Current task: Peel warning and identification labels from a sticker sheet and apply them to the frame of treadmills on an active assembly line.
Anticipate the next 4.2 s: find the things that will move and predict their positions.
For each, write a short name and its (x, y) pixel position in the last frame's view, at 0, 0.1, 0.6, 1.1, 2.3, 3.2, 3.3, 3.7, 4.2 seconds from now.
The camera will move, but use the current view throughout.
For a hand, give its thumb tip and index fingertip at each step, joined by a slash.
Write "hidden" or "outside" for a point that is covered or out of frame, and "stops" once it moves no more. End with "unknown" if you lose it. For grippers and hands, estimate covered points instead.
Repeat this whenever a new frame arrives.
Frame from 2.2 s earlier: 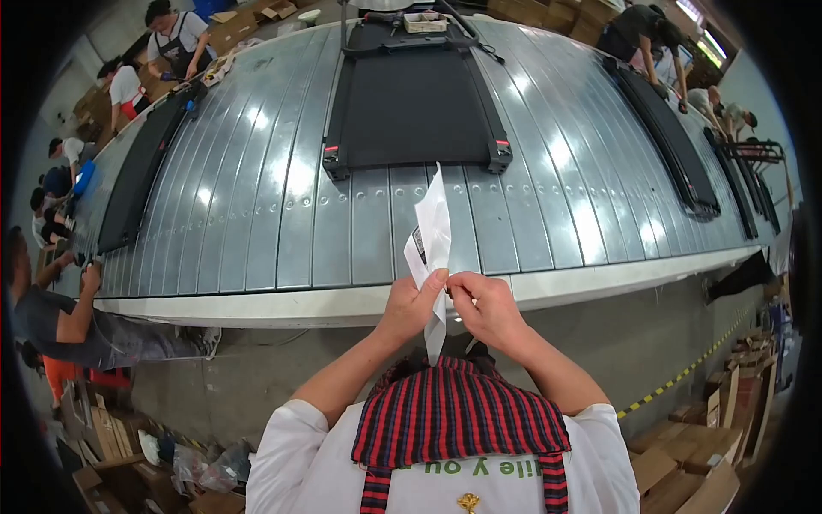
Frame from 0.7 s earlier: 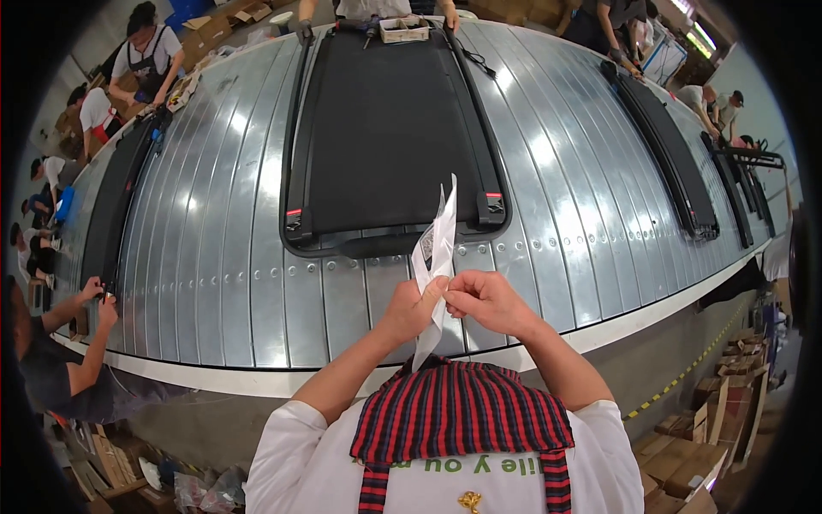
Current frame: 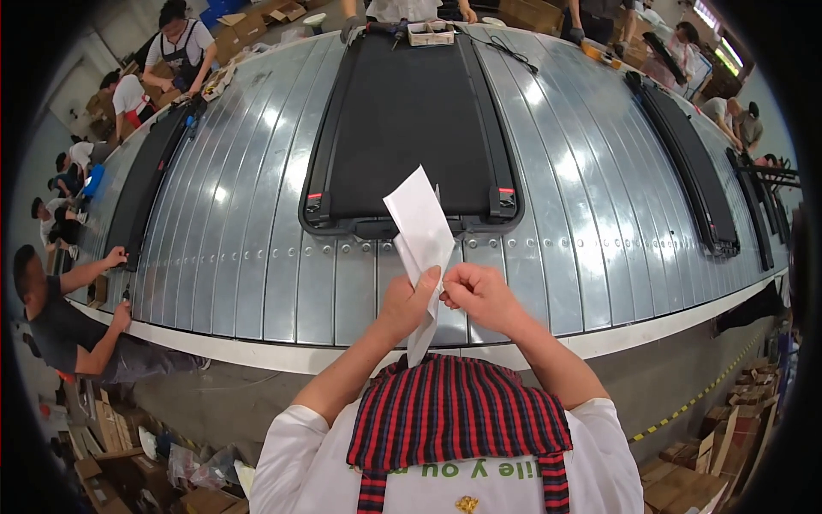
bunch of sticker sheets: (423, 257) (430, 257) (439, 249) (466, 243) (405, 269) (400, 271) (398, 271) (391, 274) (381, 250)
red and black warning label: hidden hidden (497, 260) hidden (504, 180) (507, 177) (508, 176) (507, 178) (517, 176)
left hand: (434, 269)/(439, 280) (451, 277)/(447, 282) (451, 261)/(452, 264) (468, 273)/(465, 278) (396, 281)/(391, 281) (385, 283)/(387, 288) (383, 283)/(385, 288) (378, 287)/(378, 291) (377, 269)/(382, 270)
right hand: (446, 286)/(446, 293) (452, 287)/(454, 291) (512, 271)/(512, 268) (486, 282)/(472, 277) (508, 179)/(509, 183) (513, 178)/(515, 181) (512, 177)/(515, 180) (509, 183)/(516, 182) (515, 177)/(538, 166)

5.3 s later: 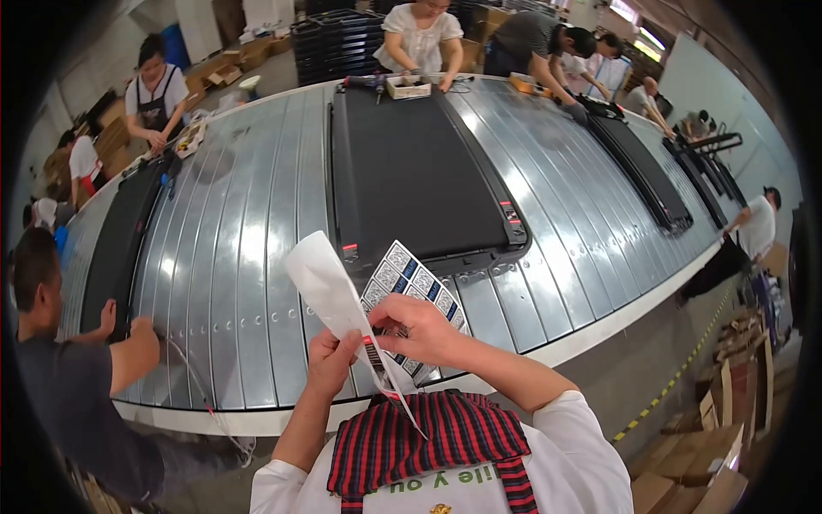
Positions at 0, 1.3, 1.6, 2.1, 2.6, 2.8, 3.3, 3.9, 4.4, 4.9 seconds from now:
bunch of sticker sheets: (369, 315) (349, 317) (363, 311) (340, 301) (315, 304) (316, 292) (311, 289) (326, 298) (295, 324) (281, 340)
blue and white QR code label: hidden hidden hidden hidden hidden hidden (353, 254) (267, 322) (330, 242) (349, 232)
left hand: (352, 329)/(361, 334) (352, 337)/(364, 333) (344, 304)/(358, 293) (313, 295)/(334, 292) (312, 303)/(324, 300) (311, 307)/(322, 312) (301, 293)/(303, 299) (313, 316)/(312, 315) (276, 330)/(280, 332) (266, 353)/(270, 355)
right hand: (375, 342)/(372, 324) (372, 353)/(371, 332) (379, 339)/(376, 314) (341, 345)/(333, 318) (332, 311)/(330, 296) (329, 326)/(325, 311) (385, 252)/(382, 257) (298, 311)/(290, 304) (361, 246)/(362, 251) (365, 236)/(368, 239)

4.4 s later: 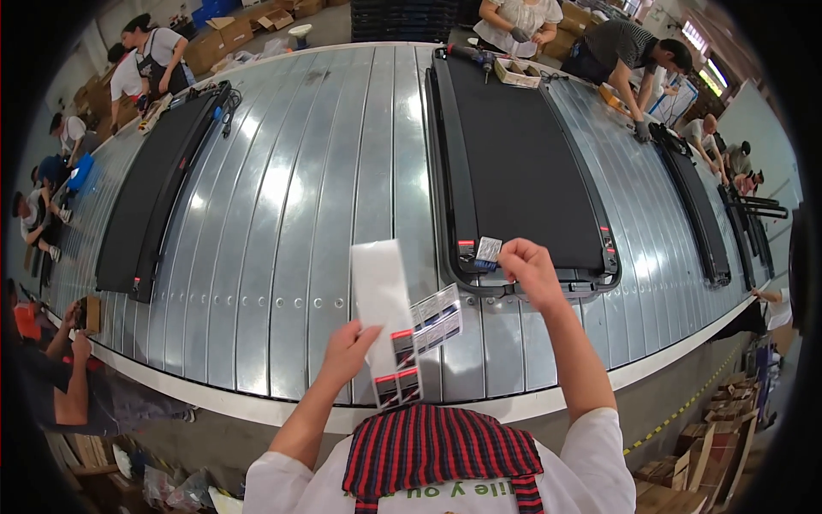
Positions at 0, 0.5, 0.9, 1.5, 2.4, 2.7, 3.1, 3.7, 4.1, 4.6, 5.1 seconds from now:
bunch of sticker sheets: (397, 324) (369, 335) (366, 331) (362, 330) (345, 330) (341, 331) (333, 336) (320, 342) (319, 325) (347, 311) (261, 349)
blue and white QR code label: (488, 253) (465, 226) stops
left hand: (375, 330)/(374, 329) (352, 350)/(353, 351) (349, 345)/(351, 344) (345, 344)/(347, 344) (326, 344)/(328, 340) (325, 345)/(326, 341) (321, 355)/(322, 352) (308, 354)/(310, 353) (305, 330)/(306, 330) (335, 329)/(339, 326) (233, 369)/(247, 353)
right hand: (502, 256)/(502, 262) (471, 229)/(474, 233) (471, 232)/(474, 235) (473, 233)/(474, 236) (475, 234)/(476, 238) (471, 237)/(475, 239) (459, 255)/(462, 244) (556, 215)/(573, 215) (587, 234)/(599, 233) (480, 259)/(473, 241) (305, 417)/(296, 413)

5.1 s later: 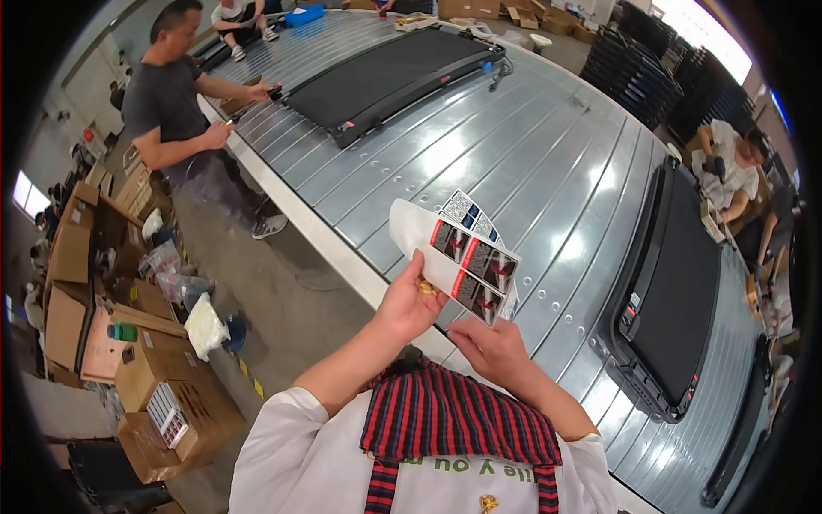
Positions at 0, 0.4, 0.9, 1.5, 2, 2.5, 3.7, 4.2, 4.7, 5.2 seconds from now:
bunch of sticker sheets: (459, 257) (379, 247) (333, 251) (346, 272) (342, 301) (300, 296) (290, 274) (281, 267) (275, 259) (247, 257)
left hand: (415, 251)/(441, 250) (346, 254)/(380, 247) (303, 260)/(322, 251) (306, 283)/(325, 274) (300, 310)/(323, 298) (268, 303)/(288, 290) (258, 279)/(278, 270) (251, 269)/(269, 262) (248, 259)/(267, 252) (218, 248)/(241, 244)
right hand: (456, 339)/(455, 329) (366, 301)/(366, 287) (313, 302)/(309, 295) outside outside outside (142, 442)/(146, 447) (149, 458)/(156, 460) (141, 437)/(143, 440) (312, 199)/(319, 181)

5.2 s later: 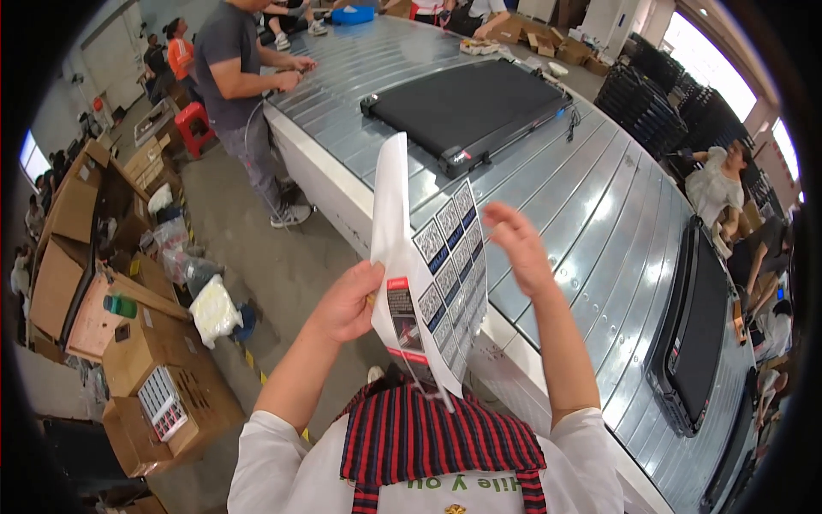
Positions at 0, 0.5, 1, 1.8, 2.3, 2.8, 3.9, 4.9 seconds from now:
bunch of sticker sheets: (424, 280) (419, 247) (418, 267) (381, 233) (394, 188) (400, 154) (432, 135) (436, 148)
red and black warning label: hidden hidden hidden hidden hidden (405, 154) (444, 150) hidden
left hand: (380, 262)/(409, 262) (350, 246)/(366, 254) (375, 251)/(387, 264) (352, 261)/(361, 251) (369, 196)/(381, 204) (388, 158)/(393, 168) (426, 130)/(433, 143) (428, 147)/(429, 157)
right hand: (497, 227)/(492, 207) (494, 226)/(490, 213) (430, 249)/(427, 252) (409, 220)/(405, 219) (410, 190)/(409, 189) (406, 164)/(409, 161) (452, 153)/(450, 155) (422, 146)/(424, 141)

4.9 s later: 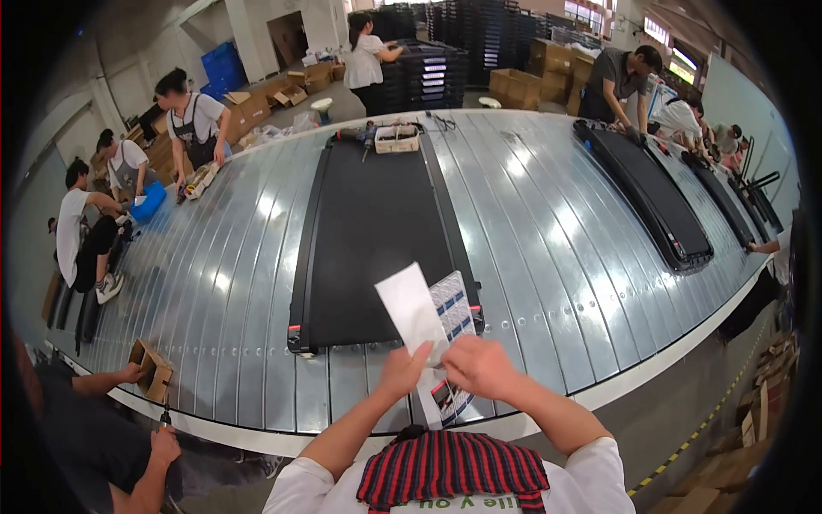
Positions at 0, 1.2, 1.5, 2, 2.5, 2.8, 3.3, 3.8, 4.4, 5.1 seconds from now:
bunch of sticker sheets: (429, 334) (353, 368) (353, 365) (351, 365) (350, 368) (345, 362) (367, 345) (312, 343) (295, 358) (280, 357)
red and black warning label: hidden (470, 293) (471, 292) (477, 293) (484, 296) (494, 300) (476, 285) stops
left hand: (428, 346)/(428, 348) (335, 383)/(327, 373) (335, 381)/(331, 374) (334, 380)/(331, 373) (335, 384)/(332, 377) (330, 382)/(327, 373) (351, 368)/(355, 353) (293, 350)/(304, 341) (297, 357)/(303, 343) (285, 360)/(293, 347)
right hand: (450, 366)/(450, 360) (474, 294)/(475, 297) (475, 292)/(476, 296) (482, 294)/(482, 297) (481, 305)/(494, 290) (488, 289)/(502, 285) (441, 329)/(428, 302) (377, 317)/(376, 300) (309, 375)/(305, 349) (286, 367)/(291, 362)

